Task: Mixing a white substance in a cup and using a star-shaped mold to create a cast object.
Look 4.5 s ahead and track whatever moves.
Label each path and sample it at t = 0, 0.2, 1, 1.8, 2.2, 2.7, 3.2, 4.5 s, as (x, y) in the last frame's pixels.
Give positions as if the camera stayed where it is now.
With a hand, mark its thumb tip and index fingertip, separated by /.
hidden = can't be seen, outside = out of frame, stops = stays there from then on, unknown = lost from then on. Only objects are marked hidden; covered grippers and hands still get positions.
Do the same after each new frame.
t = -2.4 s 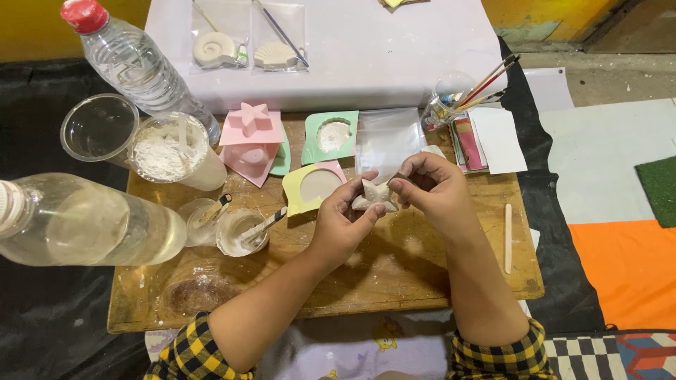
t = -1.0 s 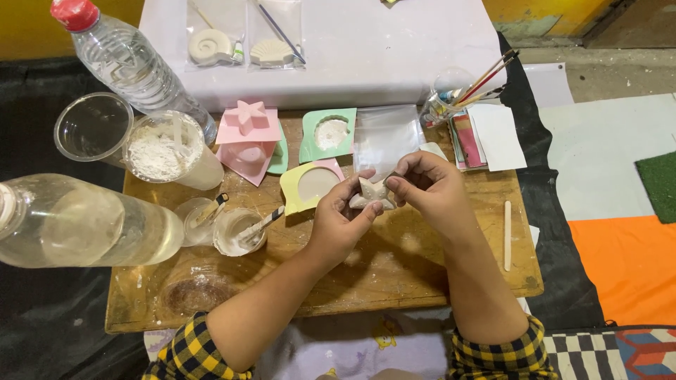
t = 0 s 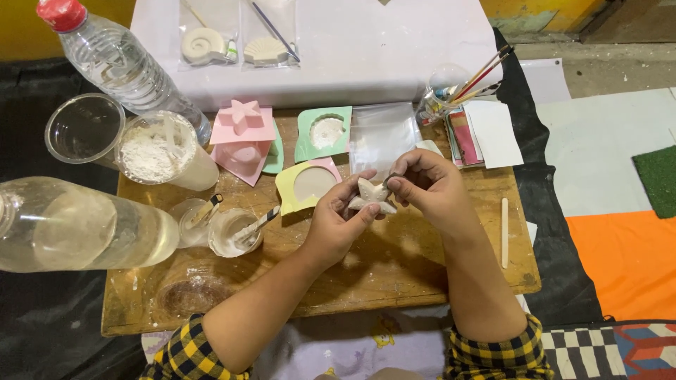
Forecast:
small gray sandpaper piece: (391, 179) (391, 178) (390, 183) (400, 176) (391, 184) (407, 170) (392, 173) (391, 180)
right hand: (389, 180)/(398, 174) (389, 179)/(397, 174) (389, 186)/(398, 181) (398, 177)/(407, 174) (388, 188)/(398, 183) (408, 164)/(415, 164) (392, 174)/(401, 173) (388, 180)/(398, 178)

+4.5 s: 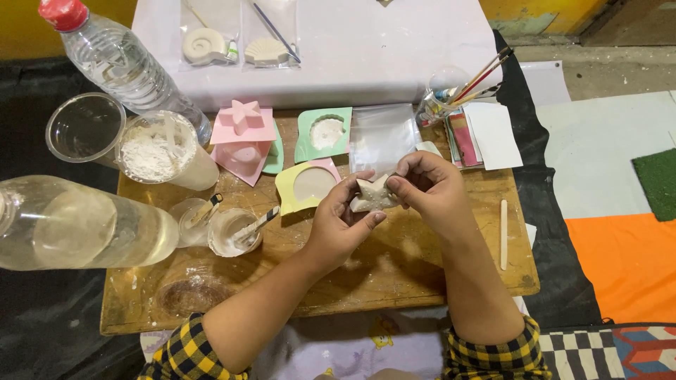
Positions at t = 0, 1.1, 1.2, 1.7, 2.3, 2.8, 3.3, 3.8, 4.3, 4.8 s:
small gray sandpaper piece: (391, 180) (396, 176) (406, 168) (397, 178) (391, 180) (393, 177) (390, 182) (400, 172) (391, 178) (404, 168)
right hand: (388, 181)/(397, 179) (393, 174)/(402, 175) (410, 163)/(414, 163) (392, 177)/(398, 173) (389, 181)/(396, 178) (391, 177)/(397, 175) (386, 182)/(392, 180) (398, 171)/(408, 171) (389, 178)/(398, 178) (403, 166)/(413, 169)

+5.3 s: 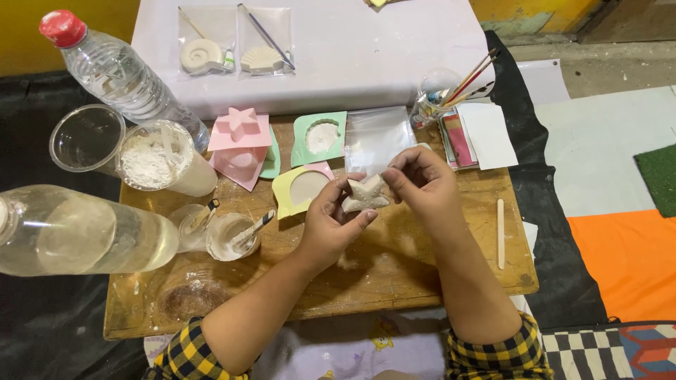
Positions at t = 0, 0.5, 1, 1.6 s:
small gray sandpaper piece: (387, 173) (377, 181) (392, 169) (379, 189)
left hand: (378, 214)/(364, 175) (376, 214)/(361, 175) (362, 203)/(351, 158) (365, 206)/(355, 161)
right hand: (386, 172)/(395, 173) (372, 181)/(377, 172) (392, 171)/(398, 143) (375, 182)/(380, 174)

